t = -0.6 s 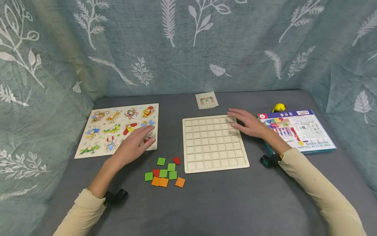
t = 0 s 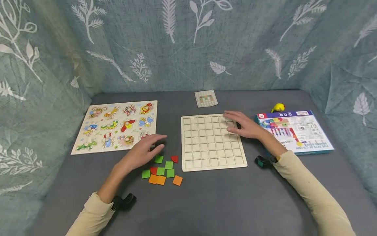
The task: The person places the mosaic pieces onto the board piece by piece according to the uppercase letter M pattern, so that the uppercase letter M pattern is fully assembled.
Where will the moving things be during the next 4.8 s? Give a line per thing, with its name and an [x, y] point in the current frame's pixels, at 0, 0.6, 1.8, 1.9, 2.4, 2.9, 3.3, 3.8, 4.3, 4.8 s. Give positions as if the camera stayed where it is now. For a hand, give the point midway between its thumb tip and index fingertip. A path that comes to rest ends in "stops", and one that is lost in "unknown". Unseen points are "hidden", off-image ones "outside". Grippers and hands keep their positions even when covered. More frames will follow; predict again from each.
red quarter-circle tile: [175, 159] [175, 159] [176, 156] [176, 156] [178, 153] [175, 152] [176, 146] [187, 136] [193, 131] [196, 131]
left hand: [159, 141] [163, 153] [171, 156] [171, 155] [174, 156] [171, 152] [173, 146] [183, 137] [189, 131] [191, 132]
right hand: [217, 123] [216, 124] [217, 127] [218, 127] [217, 124] [219, 125] [220, 126] stops

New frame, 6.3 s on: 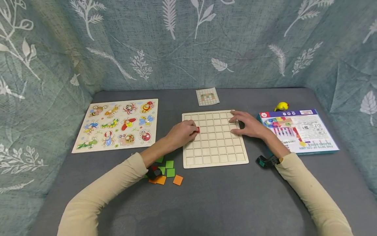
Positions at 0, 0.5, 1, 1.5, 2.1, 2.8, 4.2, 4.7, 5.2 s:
green square tile: [160, 159] [160, 159] [160, 159] [160, 159] [160, 159] [159, 158] [189, 136] [203, 128] [205, 130]
left hand: [190, 132] [174, 135] [160, 139] [155, 153] [155, 157] [152, 161] [184, 135] [197, 128] [199, 130]

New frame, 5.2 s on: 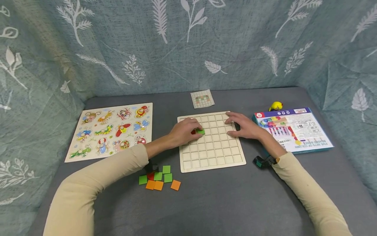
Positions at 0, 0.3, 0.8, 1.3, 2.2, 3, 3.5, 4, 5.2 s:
orange square tile: [176, 185] [176, 185] [176, 185] [176, 185] [176, 185] [176, 185] [176, 185] [176, 185] [177, 164]
left hand: [195, 133] [194, 133] [193, 134] [193, 134] [193, 131] [147, 170] [158, 177] [167, 186] [167, 169]

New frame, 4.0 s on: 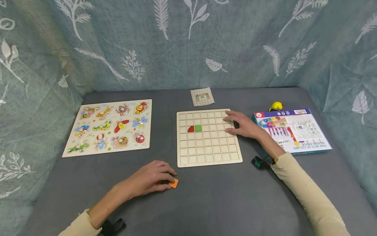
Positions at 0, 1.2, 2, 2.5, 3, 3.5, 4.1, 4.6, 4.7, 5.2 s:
orange square tile: [174, 183] [175, 162] [182, 133] [198, 129] [205, 125] stops
left hand: [165, 183] [166, 167] [173, 139] [190, 132] [198, 128] [199, 130] [199, 130] [201, 130] [202, 130] [178, 149]

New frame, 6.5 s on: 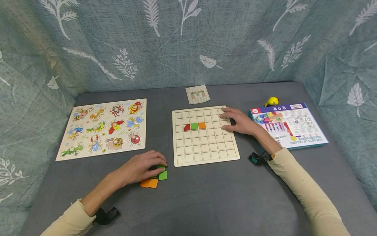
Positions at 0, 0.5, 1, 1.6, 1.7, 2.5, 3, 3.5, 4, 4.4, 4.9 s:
green square tile: [161, 167] [161, 166] [162, 165] [159, 161] [159, 158] [161, 151] [161, 150] [167, 142] [185, 135] [195, 131] [210, 126]
left hand: [159, 168] [158, 167] [158, 165] [156, 161] [156, 159] [158, 152] [158, 151] [164, 144] [180, 138] [191, 133] [205, 129]

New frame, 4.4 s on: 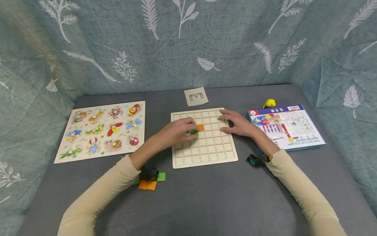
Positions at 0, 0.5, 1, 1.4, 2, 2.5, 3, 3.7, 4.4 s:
green square tile: [194, 132] [208, 127] [209, 124] [209, 126] stops
left hand: [190, 135] [204, 130] [205, 127] [205, 128] [203, 128] [202, 130] [184, 138] [140, 165] [140, 170]

